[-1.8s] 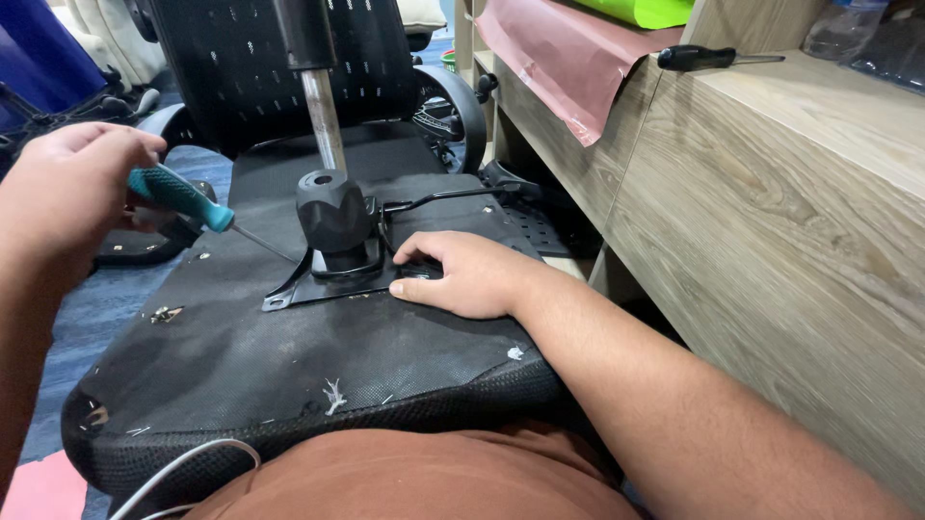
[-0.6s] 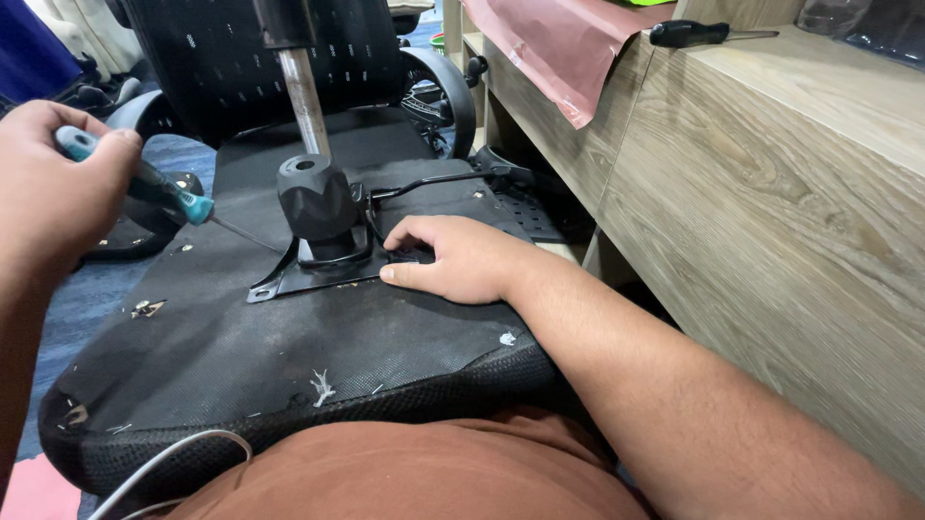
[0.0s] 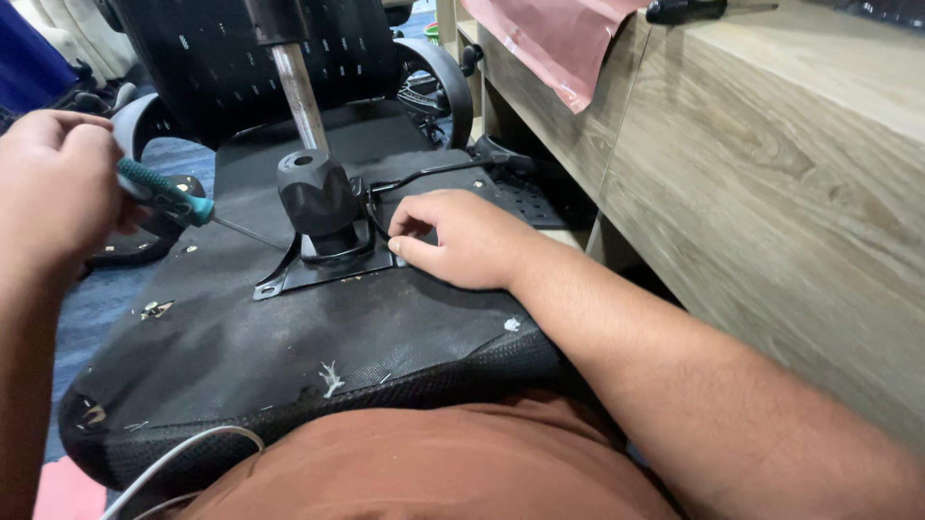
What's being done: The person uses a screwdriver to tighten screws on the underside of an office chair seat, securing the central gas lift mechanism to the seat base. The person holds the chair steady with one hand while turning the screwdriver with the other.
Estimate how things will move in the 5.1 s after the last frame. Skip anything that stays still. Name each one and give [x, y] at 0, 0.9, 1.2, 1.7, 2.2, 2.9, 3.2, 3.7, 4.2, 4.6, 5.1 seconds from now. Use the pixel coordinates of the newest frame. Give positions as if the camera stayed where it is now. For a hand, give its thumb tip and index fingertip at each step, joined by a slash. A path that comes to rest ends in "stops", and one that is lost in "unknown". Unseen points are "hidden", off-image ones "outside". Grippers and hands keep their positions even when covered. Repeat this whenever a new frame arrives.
left hand: [100, 131]/[116, 130] [121, 153]/[120, 159] [120, 137]/[108, 170] [118, 152]/[107, 173] [92, 136]/[82, 137] [125, 152]/[107, 157] [125, 140]/[114, 146] [137, 170]/[111, 133] [142, 155]/[83, 122] [145, 148]/[88, 125] [110, 140]/[118, 158]
right hand: [396, 250]/[399, 240] [394, 264]/[420, 263] [406, 266]/[438, 259] [380, 134]/[419, 118] [421, 109]/[426, 129] [411, 73]/[397, 102] [408, 109]/[451, 148] [392, 117]/[397, 96] [441, 98]/[442, 130] [427, 146]/[450, 144] [435, 120]/[464, 142]

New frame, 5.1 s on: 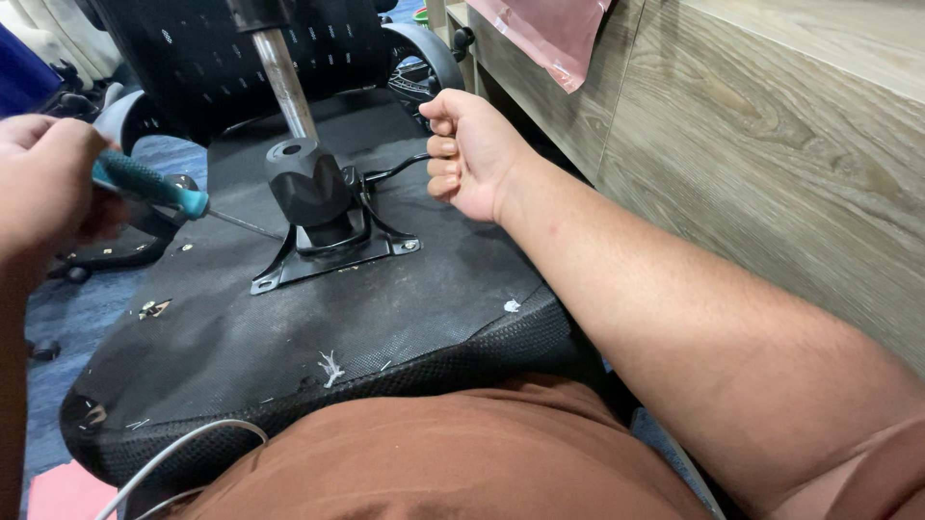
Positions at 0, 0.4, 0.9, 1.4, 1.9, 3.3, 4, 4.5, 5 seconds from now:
teal and gray screwdriver: [165, 194] [162, 200] [160, 201] [162, 204] [164, 202] [170, 194] [169, 202] [209, 151] [294, 161]
left hand: [97, 138]/[106, 156] [102, 132]/[102, 164] [120, 175]/[108, 156] [101, 152]/[108, 169] [113, 156]/[114, 165] [120, 139]/[104, 145] [115, 139]/[103, 153] [180, 124]/[147, 87] [322, 189]/[221, 98]
right hand: [425, 105]/[456, 127] [433, 91]/[428, 126] [421, 107]/[434, 127] [410, 126]/[436, 130] [417, 113]/[420, 113] [412, 103]/[444, 109] [404, 84]/[388, 122] [305, 168]/[302, 109] [276, 141]/[303, 112]

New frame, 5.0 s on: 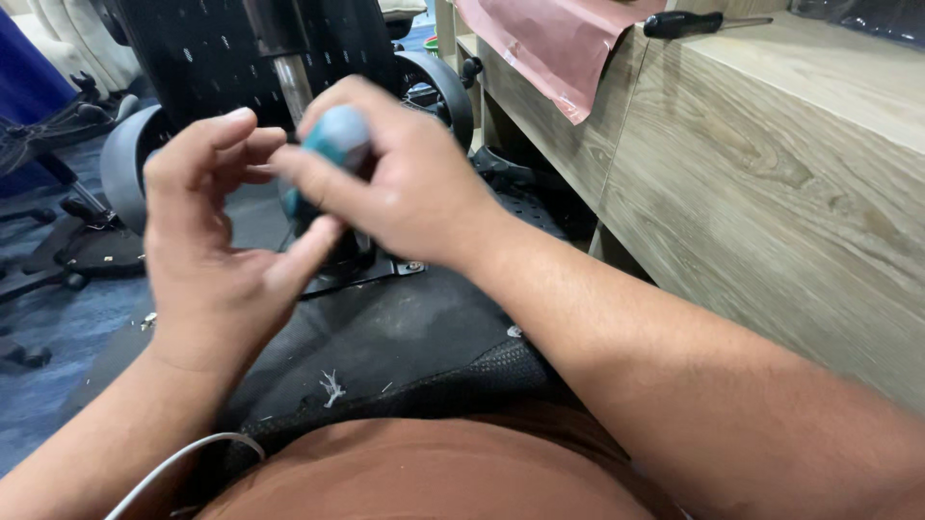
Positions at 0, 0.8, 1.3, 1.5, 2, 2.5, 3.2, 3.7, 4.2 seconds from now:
teal and gray screwdriver: [311, 185] [487, 162] [470, 178] [475, 185] [470, 180] stops
left hand: [335, 211]/[246, 125] [435, 267]/[408, 175] [431, 265]/[424, 207] [431, 269]/[424, 214] stops
right hand: [295, 166]/[321, 139] [507, 95]/[520, 122] [506, 127]/[518, 130] [496, 133]/[518, 147] [481, 127]/[510, 127] [475, 132]/[513, 126] [496, 132]/[506, 99] [498, 115]/[508, 116] [501, 133]/[505, 113]

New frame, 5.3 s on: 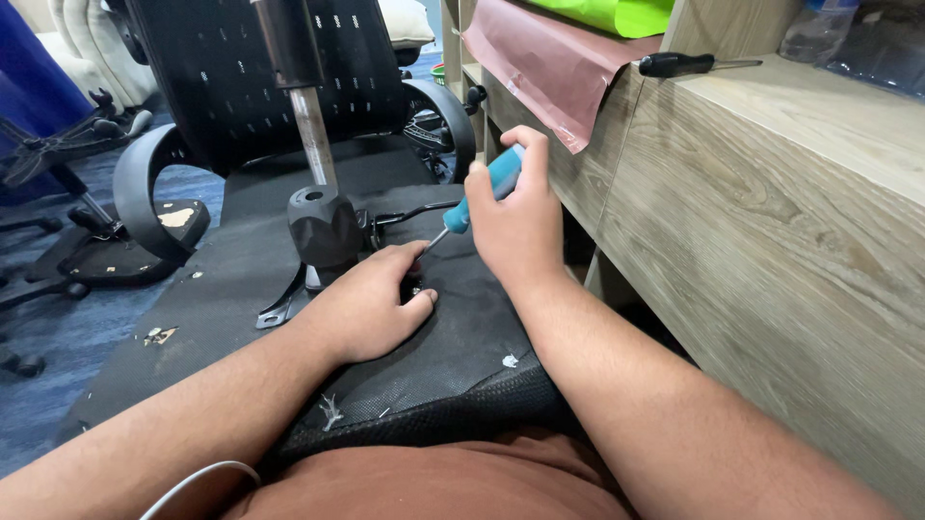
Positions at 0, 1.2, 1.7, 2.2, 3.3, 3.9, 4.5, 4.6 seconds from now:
right hand: [477, 164]/[509, 138] [485, 163]/[517, 137] [486, 172]/[513, 128] [491, 161]/[522, 149] [501, 179]/[517, 145] [484, 168]/[514, 160] [507, 177]/[518, 154] [507, 182]/[518, 148]

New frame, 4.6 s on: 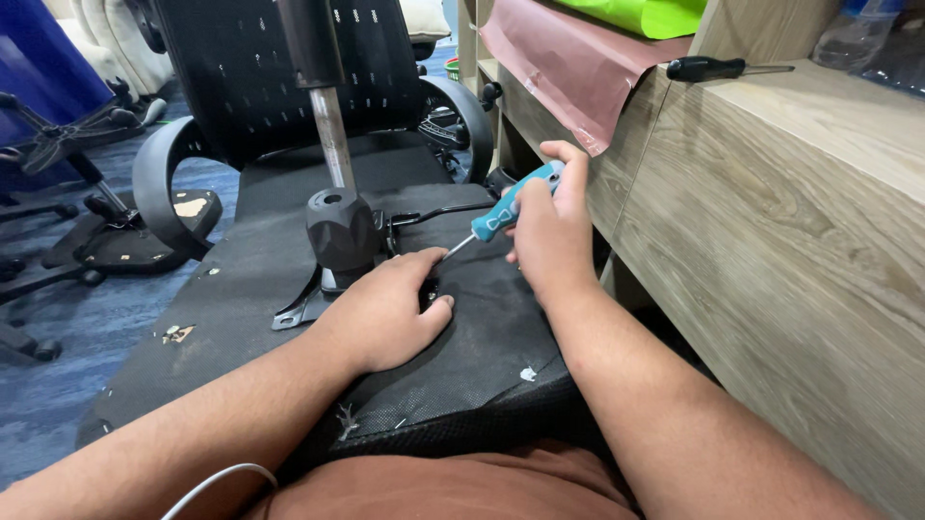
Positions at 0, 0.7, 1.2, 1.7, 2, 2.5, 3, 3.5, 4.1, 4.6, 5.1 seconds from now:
right hand: [529, 187]/[542, 152] [513, 162]/[541, 144] [532, 184]/[547, 152] [539, 189]/[544, 155] [525, 176]/[541, 175] [524, 178]/[537, 136] [540, 177]/[548, 149] [532, 192]/[543, 149] [524, 177]/[541, 172] [508, 172]/[548, 160] [508, 172]/[543, 153]

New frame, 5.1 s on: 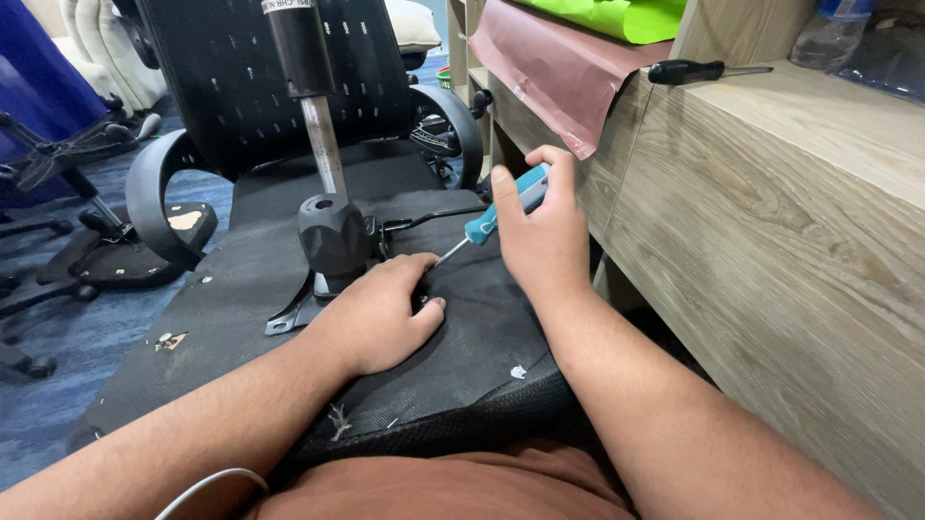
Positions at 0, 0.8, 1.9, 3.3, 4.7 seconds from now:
right hand: [497, 175]/[531, 156] [512, 175]/[532, 170] [508, 174]/[535, 169] [516, 187]/[528, 153] [520, 178]/[529, 189]

